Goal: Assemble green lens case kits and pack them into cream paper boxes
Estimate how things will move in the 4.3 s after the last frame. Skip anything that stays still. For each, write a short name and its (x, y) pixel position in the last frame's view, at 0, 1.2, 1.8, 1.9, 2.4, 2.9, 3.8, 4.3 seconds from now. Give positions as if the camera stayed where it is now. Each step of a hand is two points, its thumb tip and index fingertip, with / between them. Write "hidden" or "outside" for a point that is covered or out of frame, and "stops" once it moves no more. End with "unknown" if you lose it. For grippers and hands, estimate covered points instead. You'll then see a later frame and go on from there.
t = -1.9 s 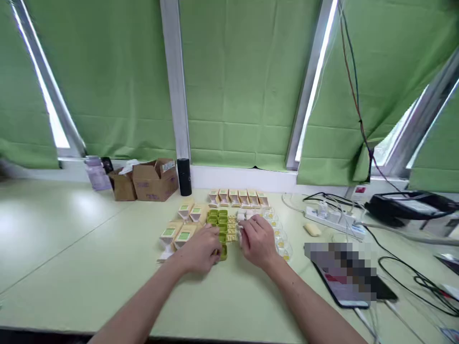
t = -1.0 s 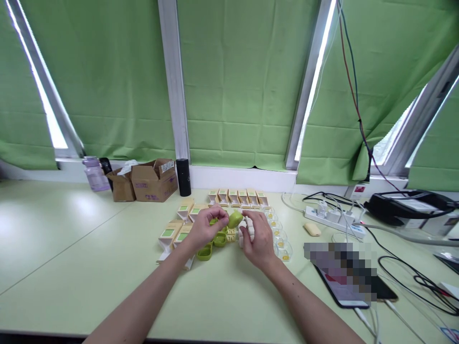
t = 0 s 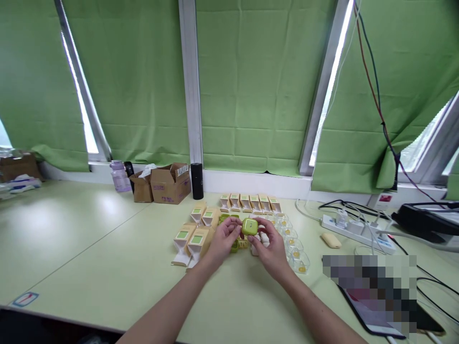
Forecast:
green lens case shell: (250, 226) (248, 229) (245, 230) (242, 226) (238, 222) (237, 221) (238, 221) (240, 223)
left hand: (244, 227)/(241, 225) (247, 231)/(241, 230) (239, 227)/(244, 221) (238, 226)/(242, 216) (243, 233)/(235, 214) (242, 233)/(235, 214) (243, 232)/(236, 213) (246, 235)/(239, 215)
right hand: (251, 235)/(253, 221) (250, 237)/(251, 223) (251, 239)/(249, 223) (254, 237)/(251, 223) (251, 247)/(245, 248) (251, 252)/(245, 254) (257, 227)/(254, 222) (260, 221)/(256, 225)

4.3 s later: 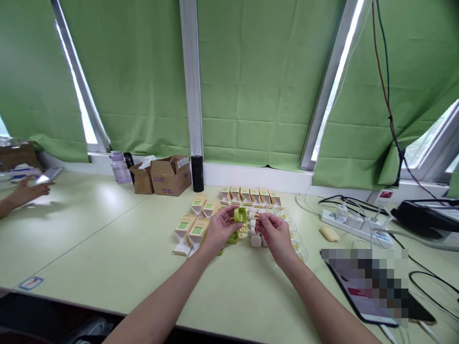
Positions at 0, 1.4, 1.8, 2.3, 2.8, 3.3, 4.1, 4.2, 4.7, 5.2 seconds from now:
green lens case shell: (240, 215) (243, 220) (245, 223) (244, 223) (245, 225) (245, 226) (244, 220) (244, 220) (251, 222) (248, 225)
small cream plastic insert: (255, 217) (253, 222) (251, 223) (248, 224) hidden hidden hidden hidden hidden hidden
left hand: (245, 226)/(239, 207) (248, 231)/(243, 212) (249, 235)/(245, 214) (251, 237)/(247, 216) (252, 239)/(249, 217) (252, 240)/(249, 218) (248, 233)/(245, 212) (248, 232)/(245, 212) (245, 223)/(242, 214) (247, 224)/(243, 227)
right hand: (260, 213)/(256, 218) (253, 221)/(255, 219) (256, 223)/(249, 218) (255, 225)/(248, 223) (255, 224)/(250, 223) (254, 225)/(250, 225) (256, 230)/(249, 215) (253, 231)/(249, 212) (255, 229)/(252, 213) (255, 232)/(250, 217)

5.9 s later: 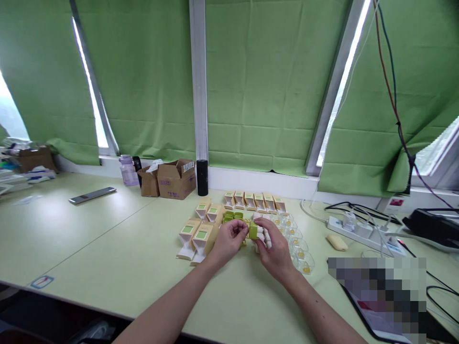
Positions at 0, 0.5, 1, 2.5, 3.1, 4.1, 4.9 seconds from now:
left hand: (253, 230)/(247, 232) (252, 229)/(247, 232) (252, 229)/(247, 231) (250, 227)/(245, 230) (249, 226)/(245, 229) (249, 234)/(253, 219) (250, 235)/(252, 219)

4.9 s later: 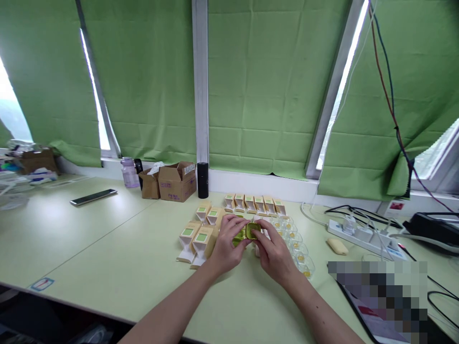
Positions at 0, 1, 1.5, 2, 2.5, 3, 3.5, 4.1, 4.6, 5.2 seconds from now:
green lens case shell: (252, 231) (253, 230) (257, 224) (254, 230) (254, 234) (249, 227) (240, 219) (238, 220) (239, 221) (242, 225)
white rounded inner case: hidden hidden (261, 251) (261, 251) (261, 251) (261, 251) (260, 250) (259, 250) (267, 224) (266, 226)
left hand: (250, 237)/(252, 222) (251, 237)/(252, 221) (247, 234)/(250, 218) (248, 237)/(255, 222) (253, 240)/(256, 223) (254, 233)/(248, 220) (245, 228)/(240, 214) (244, 229)/(235, 214) (246, 231)/(234, 216) (251, 235)/(240, 218)
right hand: (260, 239)/(249, 229) (260, 239)/(250, 230) (264, 226)/(260, 225) (262, 226)/(257, 230) (261, 225)/(257, 238) (269, 223)/(266, 230) (263, 250)/(258, 243) (264, 254)/(260, 247) (270, 223)/(267, 220) (269, 228)/(268, 219)

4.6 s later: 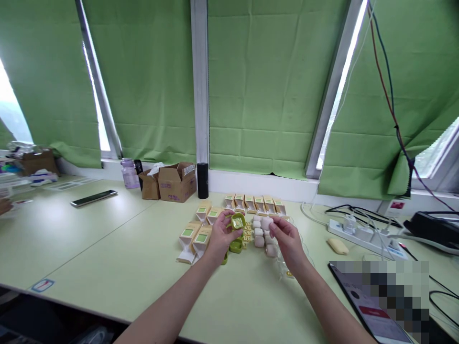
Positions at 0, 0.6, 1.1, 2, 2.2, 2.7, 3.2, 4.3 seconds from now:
green lens case shell: (238, 222) (242, 225) (244, 226) (247, 227) (248, 229) (250, 231) (251, 231) (248, 226)
white rounded inner case: (267, 224) (265, 226) (265, 229) (258, 228) (258, 230) (258, 231) (257, 231) (251, 228)
left hand: (246, 231)/(234, 216) (250, 236)/(239, 218) (251, 237)/(242, 219) (249, 238)/(249, 219) (249, 240)/(251, 222) (250, 241)/(252, 223) (251, 239)/(254, 222) (249, 228)/(247, 213)
right hand: (269, 223)/(267, 220) (268, 228)/(267, 219) (262, 233)/(263, 222) (258, 228)/(257, 222) (257, 228)/(257, 226) (257, 228)/(255, 227) (255, 229)/(253, 222) (249, 236)/(254, 226)

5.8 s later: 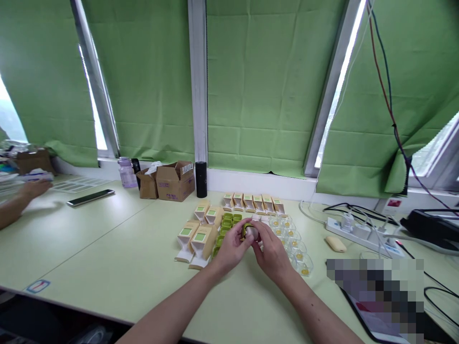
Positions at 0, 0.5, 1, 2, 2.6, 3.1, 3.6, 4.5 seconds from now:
green lens case shell: (248, 230) (245, 231) (245, 230) (254, 224) (248, 227) (243, 221) (241, 221) (235, 218)
white rounded inner case: (252, 232) (248, 231) (247, 230) hidden hidden (247, 224) (246, 223) (239, 217)
clear plastic cover: hidden hidden hidden hidden hidden (287, 267) (288, 263) (253, 224)
left hand: (255, 236)/(254, 218) (255, 232)/(253, 218) (254, 232)/(254, 219) (245, 230)/(246, 216) (250, 234)/(250, 220) (246, 222)/(244, 224) (246, 222)/(243, 222) (235, 215)/(236, 220)
right hand: (255, 237)/(248, 222) (255, 238)/(246, 225) (254, 238)/(246, 225) (259, 224)/(259, 221) (264, 224)/(257, 234) (276, 213)/(273, 218) (292, 264)/(286, 262) (261, 216)/(255, 215)

